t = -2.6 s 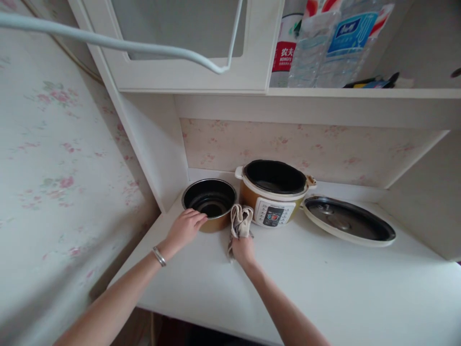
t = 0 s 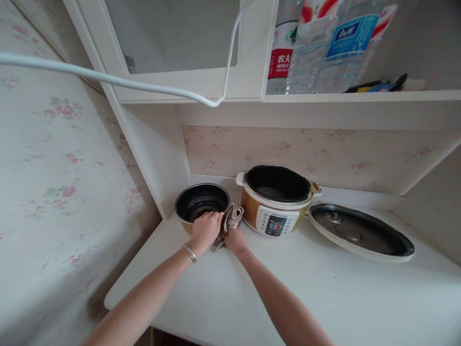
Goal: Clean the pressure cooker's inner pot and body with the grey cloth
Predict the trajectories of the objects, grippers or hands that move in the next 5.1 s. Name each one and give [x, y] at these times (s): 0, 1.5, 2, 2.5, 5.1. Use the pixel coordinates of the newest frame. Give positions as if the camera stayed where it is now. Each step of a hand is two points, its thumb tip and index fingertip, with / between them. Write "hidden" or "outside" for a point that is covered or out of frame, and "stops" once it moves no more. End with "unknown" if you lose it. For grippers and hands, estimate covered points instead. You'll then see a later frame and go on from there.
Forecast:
gold inner pot with black interior: [202, 207] [207, 206] [207, 206] [202, 211] [209, 213]
left hand: [222, 215]/[218, 221] [207, 219]/[211, 210] [207, 221]/[205, 226] [221, 224]/[228, 215] [187, 222]/[193, 220]

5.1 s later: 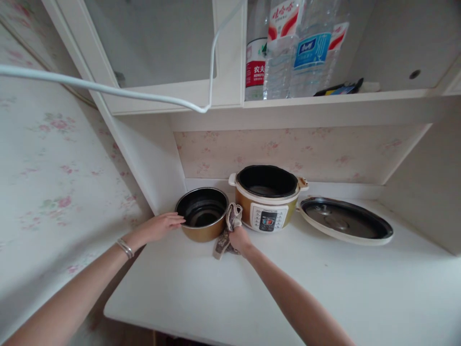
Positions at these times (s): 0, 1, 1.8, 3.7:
grey patterned cloth: [230, 226] hidden [246, 215] [263, 173]
left hand: [183, 224]/[189, 222] [214, 223]/[216, 219] unknown

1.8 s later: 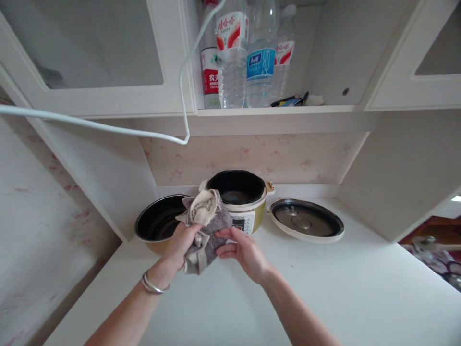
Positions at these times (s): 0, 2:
grey patterned cloth: [205, 228] [232, 179]
right hand: [234, 229]/[222, 234] [259, 204]/[252, 196]

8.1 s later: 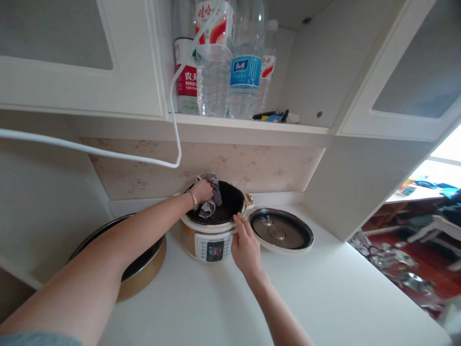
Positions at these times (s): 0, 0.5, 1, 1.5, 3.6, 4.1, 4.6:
gold inner pot with black interior: [137, 269] [137, 269] [137, 269] [137, 269] [117, 259] [104, 268] [162, 186]
grey patterned cloth: [210, 196] [214, 210] [225, 193] hidden [258, 309] stops
left hand: [211, 196]/[210, 198] [224, 206]/[223, 206] [239, 195]/[238, 198] unknown

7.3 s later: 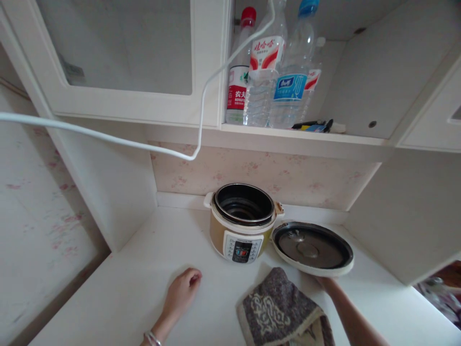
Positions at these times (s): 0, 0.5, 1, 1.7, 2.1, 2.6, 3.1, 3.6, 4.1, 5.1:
white and brown pressure cooker lid: hidden hidden [322, 239] [249, 204] [237, 203] stops

